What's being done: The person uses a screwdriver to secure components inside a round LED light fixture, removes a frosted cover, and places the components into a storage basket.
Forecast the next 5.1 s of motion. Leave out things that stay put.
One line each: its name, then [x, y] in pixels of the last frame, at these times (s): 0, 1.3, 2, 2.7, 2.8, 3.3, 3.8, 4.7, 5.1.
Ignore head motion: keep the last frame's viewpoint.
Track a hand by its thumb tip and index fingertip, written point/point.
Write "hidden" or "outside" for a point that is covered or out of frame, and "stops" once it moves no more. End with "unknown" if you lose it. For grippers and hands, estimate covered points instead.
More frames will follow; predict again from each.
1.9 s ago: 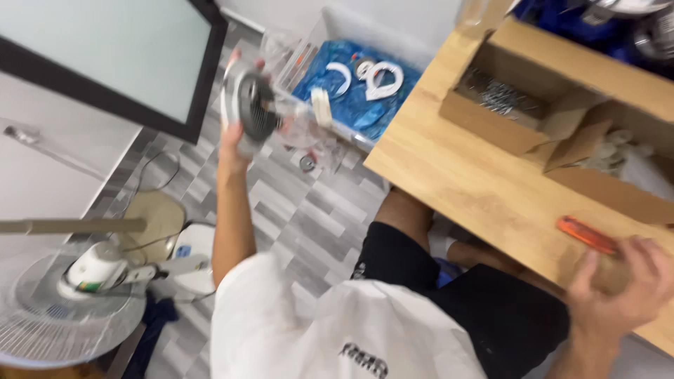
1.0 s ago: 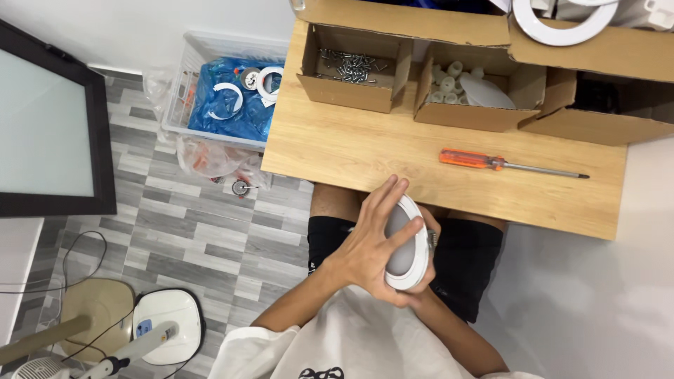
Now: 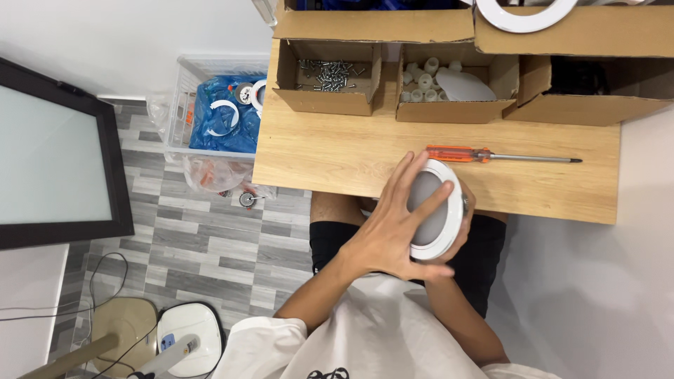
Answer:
white trim ring: [433, 210] [454, 192] [444, 174] [428, 182] [417, 177] [414, 190] [426, 177] [346, 161] [343, 157]
frosted diffuser disc: [428, 210] [448, 192] [439, 175] [423, 182] [413, 180] [409, 190] [384, 178] [346, 160] [343, 157]
left hand: [455, 285]/[456, 190] [466, 255]/[461, 179] [471, 243]/[438, 149] [436, 208]/[426, 135] [425, 206]/[422, 139] [438, 261]/[432, 169] [436, 213]/[432, 134] [309, 151]/[333, 140] [297, 157]/[289, 133]
right hand: [460, 239]/[454, 189] [505, 233]/[507, 179] [461, 232]/[461, 152] [457, 201]/[451, 140] [441, 185]/[440, 161] [461, 201]/[449, 163] [442, 208]/[447, 154] [476, 172]/[447, 140] [483, 167]/[440, 145]

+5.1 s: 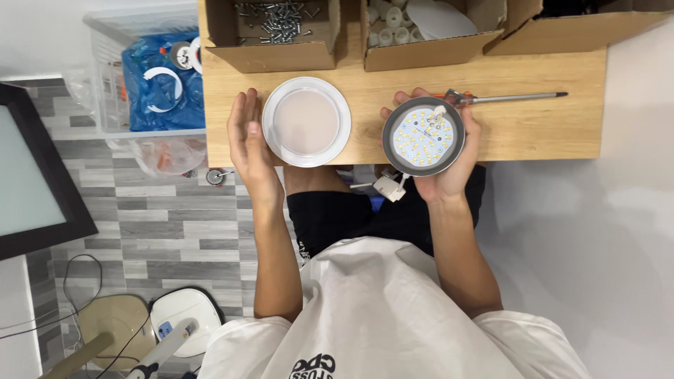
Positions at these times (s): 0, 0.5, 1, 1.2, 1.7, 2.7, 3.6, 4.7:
gray round LED light housing: [423, 136] [420, 144] [418, 139] [414, 134] [411, 131] stops
orange-handled screwdriver: [482, 99] [482, 99] [482, 99] [490, 97] [504, 103] [544, 122] [527, 137] [516, 131]
left hand: [255, 128]/[241, 99] [443, 204]/[389, 114] [439, 179]/[392, 112] [436, 172]/[388, 110] [433, 168]/[390, 107] stops
right hand: [469, 114]/[419, 93] [462, 115]/[421, 105] [457, 117]/[463, 84] [465, 105]/[464, 88] unknown

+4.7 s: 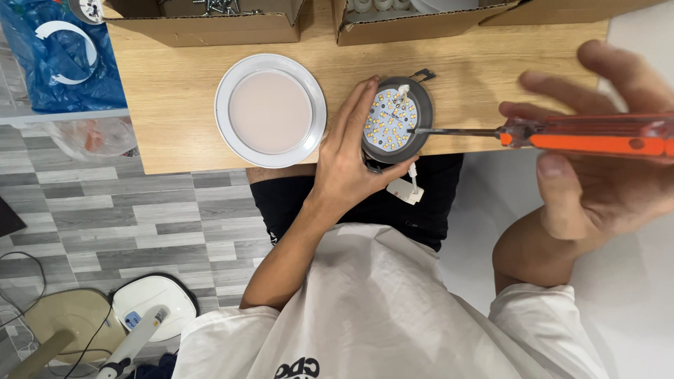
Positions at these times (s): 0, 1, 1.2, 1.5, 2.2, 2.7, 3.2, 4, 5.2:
orange-handled screwdriver: [532, 134] [537, 128] [539, 142] [519, 141] [506, 148] [496, 151] [497, 149] [514, 101] [491, 119]
right hand: [553, 150]/[595, 91] [539, 126]/[583, 118] [571, 159]/[590, 133] [537, 147]/[640, 139] [514, 159]/[542, 121] [505, 170]/[526, 105] [495, 164]/[533, 103] [526, 110]/[561, 90] [524, 138]/[630, 77]

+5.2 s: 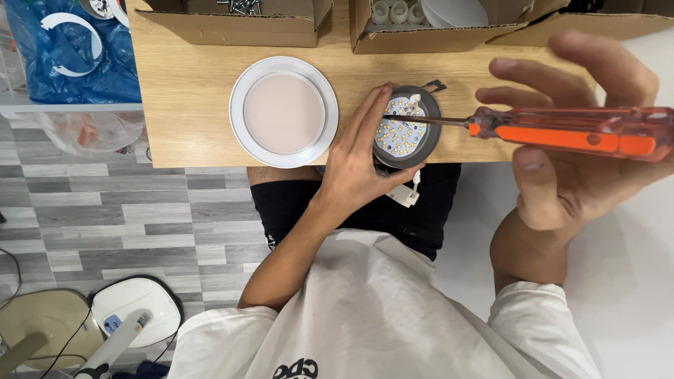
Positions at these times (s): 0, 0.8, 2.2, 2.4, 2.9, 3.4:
gray round LED light housing: [404, 126] [404, 127] [403, 125] [404, 126] [408, 124] [424, 168]
orange-handled screwdriver: [503, 125] [550, 97] [537, 102] [535, 98] [555, 107] [545, 194]
left hand: [424, 166]/[389, 96] [425, 167]/[388, 98] [425, 164]/[387, 95] [424, 164]/[388, 95] [426, 166]/[392, 93] [434, 217]/[413, 134]
right hand: [533, 144]/[631, 91] [596, 98]/[623, 78] [533, 100]/[594, 89] [565, 110]/outside [567, 105]/[661, 79] [494, 180]/[521, 166]

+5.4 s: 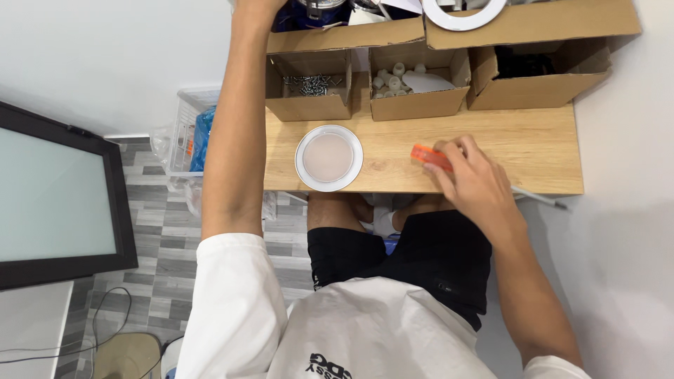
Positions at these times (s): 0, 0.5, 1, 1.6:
white trim ring: [329, 158] [329, 158] [338, 162] [482, 147]
frosted diffuser disc: [329, 158] [329, 158] [335, 162] [414, 91]
orange-handled screwdriver: [484, 178] [471, 136] [461, 139] [461, 139]
right hand: [432, 172]/[439, 156] [428, 150]/[430, 138] [394, 170]/[399, 145] [540, 157]/[491, 143]

